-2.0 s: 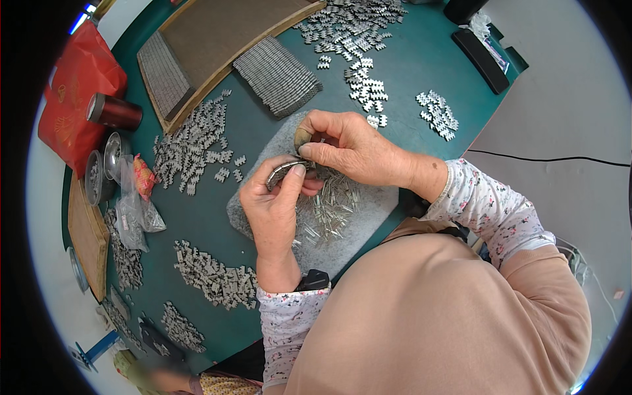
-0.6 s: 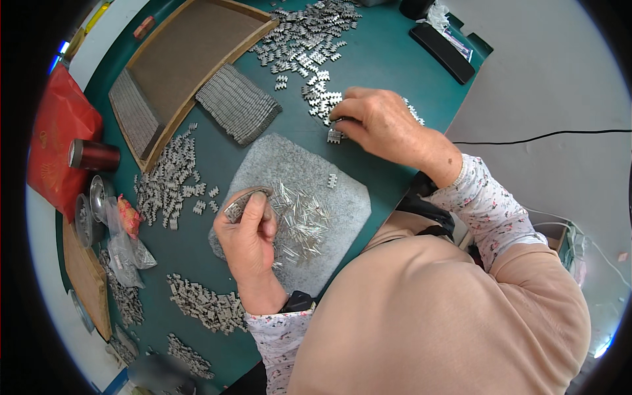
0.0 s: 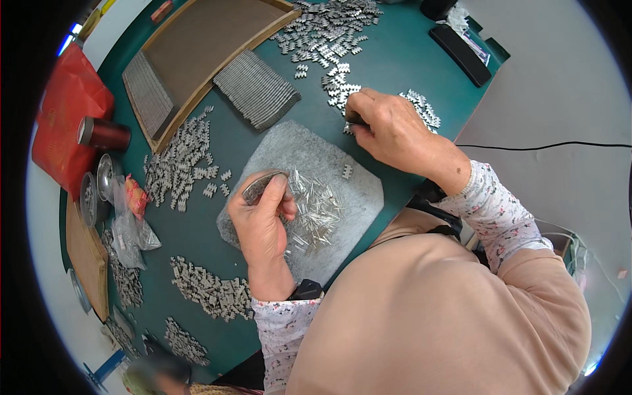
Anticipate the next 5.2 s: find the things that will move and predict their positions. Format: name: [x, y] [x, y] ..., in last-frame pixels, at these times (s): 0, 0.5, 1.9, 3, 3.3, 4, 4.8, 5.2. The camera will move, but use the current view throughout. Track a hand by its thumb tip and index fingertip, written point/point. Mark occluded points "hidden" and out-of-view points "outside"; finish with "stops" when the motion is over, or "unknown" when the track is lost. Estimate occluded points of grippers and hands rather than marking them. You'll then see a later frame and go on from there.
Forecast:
metal watch band: [259, 184] [266, 180] [238, 186] [251, 185] [249, 184] [245, 181] [258, 183] [260, 183]
silver watch band link: [350, 126] [290, 170] hidden hidden hidden hidden hidden hidden
left hand: [280, 175]/[283, 173] [287, 176]/[286, 170] [253, 176]/[257, 168] [268, 177]/[275, 169] [265, 175]/[273, 168] [250, 174]/[264, 168] [278, 174]/[279, 168] [280, 176]/[282, 171]
right hand: [360, 127]/[356, 117] [304, 167]/[298, 157] [284, 153]/[276, 147] [304, 151]/[292, 146] [299, 154]/[292, 148] [324, 156]/[322, 150] [296, 163]/[288, 156] [298, 157]/[287, 145]

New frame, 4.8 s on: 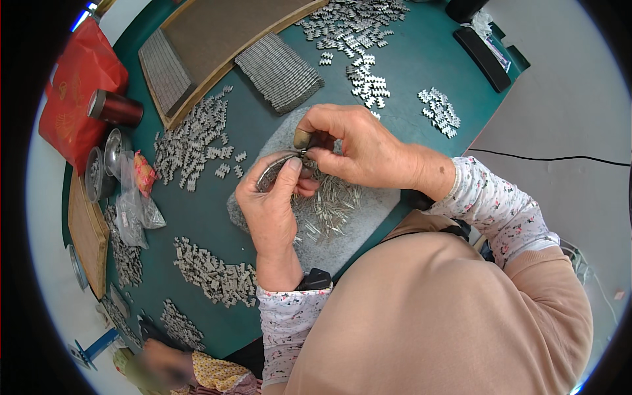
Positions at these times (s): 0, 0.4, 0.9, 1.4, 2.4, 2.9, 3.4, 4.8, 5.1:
metal watch band: [275, 167] [277, 167] [267, 167] [287, 167] [285, 169] [281, 175] [269, 171] [284, 168] [282, 169]
silver watch band link: hidden hidden hidden hidden hidden hidden [363, 163] [317, 152] [312, 154]
left hand: [296, 160]/[297, 154] [298, 162]/[300, 157] [287, 158]/[289, 154] [306, 162]/[307, 154] [310, 166]/[312, 161] [301, 167]/[307, 161] [292, 158]/[295, 156] [306, 160]/[307, 156] [306, 160]/[305, 154]
right hand: [317, 150]/[308, 141] [318, 144]/[308, 131] [328, 144]/[322, 135] [323, 148]/[309, 145] [320, 166]/[319, 152] [321, 179]/[318, 156] [370, 159]/[377, 152] [332, 150]/[324, 137] [328, 155]/[323, 144]

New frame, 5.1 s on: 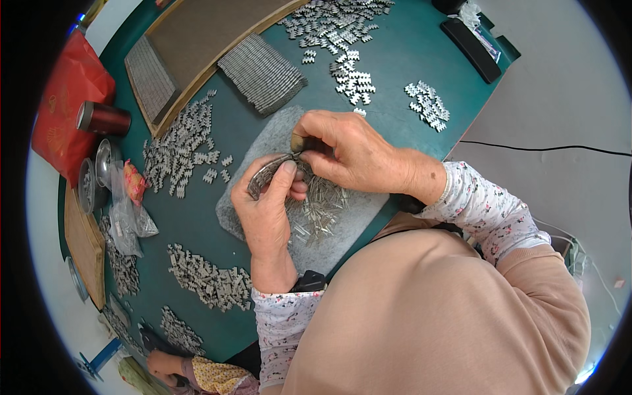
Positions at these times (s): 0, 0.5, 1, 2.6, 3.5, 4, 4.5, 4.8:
silver watch band link: [359, 113] [359, 113] [359, 113] [353, 112] [337, 146] hidden hidden hidden
right hand: [312, 155]/[307, 144] [300, 159]/[296, 149] [303, 159]/[298, 152] [357, 118]/[355, 111] [351, 141]/[351, 135] [338, 152]/[341, 141] [320, 160]/[308, 149] [312, 155]/[300, 141]

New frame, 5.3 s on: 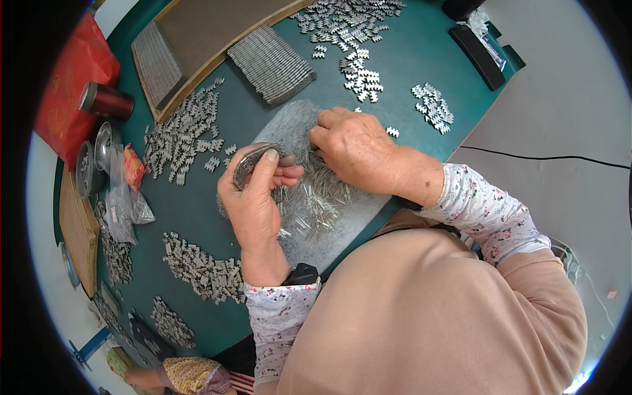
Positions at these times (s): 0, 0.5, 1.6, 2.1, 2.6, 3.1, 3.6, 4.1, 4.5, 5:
metal watch band: [252, 161] [261, 161] [269, 159] [277, 161] [284, 163] [277, 163] [271, 165] [271, 158] [261, 163] [259, 157]
left hand: [271, 152]/[275, 146] [285, 153]/[287, 150] [291, 153]/[293, 149] [300, 159]/[301, 151] [306, 161]/[307, 155] [304, 160]/[308, 156] [293, 156]/[296, 148] [283, 161]/[291, 146] [275, 150]/[285, 146] [243, 150]/[276, 146]
right hand: [326, 151]/[326, 145] [330, 144]/[330, 135] [338, 138]/[336, 127] [318, 141]/[304, 135] [318, 146]/[308, 134] [312, 160]/[309, 140] [310, 168]/[303, 146] [303, 160]/[297, 135] [298, 163]/[290, 139] [321, 142]/[305, 117]

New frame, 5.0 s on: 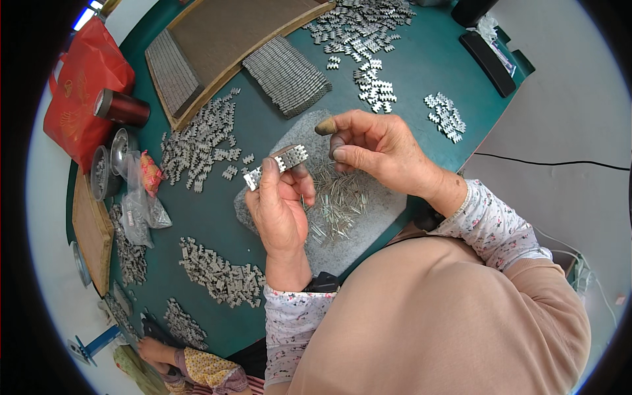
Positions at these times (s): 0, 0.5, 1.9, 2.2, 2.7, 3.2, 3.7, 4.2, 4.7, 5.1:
metal watch band: [276, 166] [280, 164] [281, 167] [285, 167] [265, 180] [262, 181] [250, 184] [259, 177] [285, 174] [290, 173]
silver watch band link: [406, 142] [406, 142] [406, 142] [406, 142] [406, 142] [406, 142] [406, 142] [404, 141] [374, 148] [331, 161]
left hand: [261, 159]/[293, 156] [260, 159]/[295, 153] [309, 168]/[301, 153] [312, 167]/[306, 154] [285, 169]/[285, 159] [281, 172]/[283, 160] [268, 170]/[268, 164] [283, 164]/[281, 155] [315, 165]/[313, 158] [317, 165]/[314, 157]
right hand: [337, 152]/[321, 128] [339, 152]/[322, 129] [392, 161]/[384, 151] [391, 169]/[388, 162] [447, 109]/[446, 102] [436, 124]/[435, 116] [450, 116]/[449, 109] [411, 143]/[409, 135] [381, 155]/[383, 145] [339, 166]/[335, 150]

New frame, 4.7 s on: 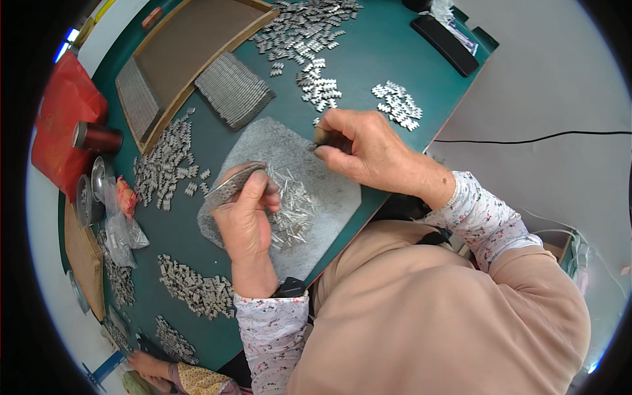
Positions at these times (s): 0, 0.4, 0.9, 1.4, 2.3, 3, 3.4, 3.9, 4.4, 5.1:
metal watch band: [233, 185] [238, 183] [234, 187] [198, 192] [202, 189] [235, 185] [242, 186] [232, 187] [233, 186] [246, 130]
silver watch band link: [314, 147] [270, 166] hidden hidden hidden hidden hidden hidden hidden hidden
left hand: [260, 173]/[260, 166] [261, 172]/[260, 165] [261, 173]/[261, 168] [215, 174]/[218, 169] [222, 172]/[222, 167] [260, 174]/[263, 169] [263, 174]/[263, 168] [260, 175]/[265, 171] [262, 172]/[265, 169] [240, 140]/[242, 143]
right hand: [327, 154]/[328, 143] [283, 170]/[277, 155] [291, 163]/[282, 152] [293, 149]/[288, 142] [276, 165]/[273, 160] [273, 157]/[261, 157] [273, 167]/[262, 159] [273, 169]/[263, 155] [277, 181]/[277, 170] [274, 112]/[274, 107]

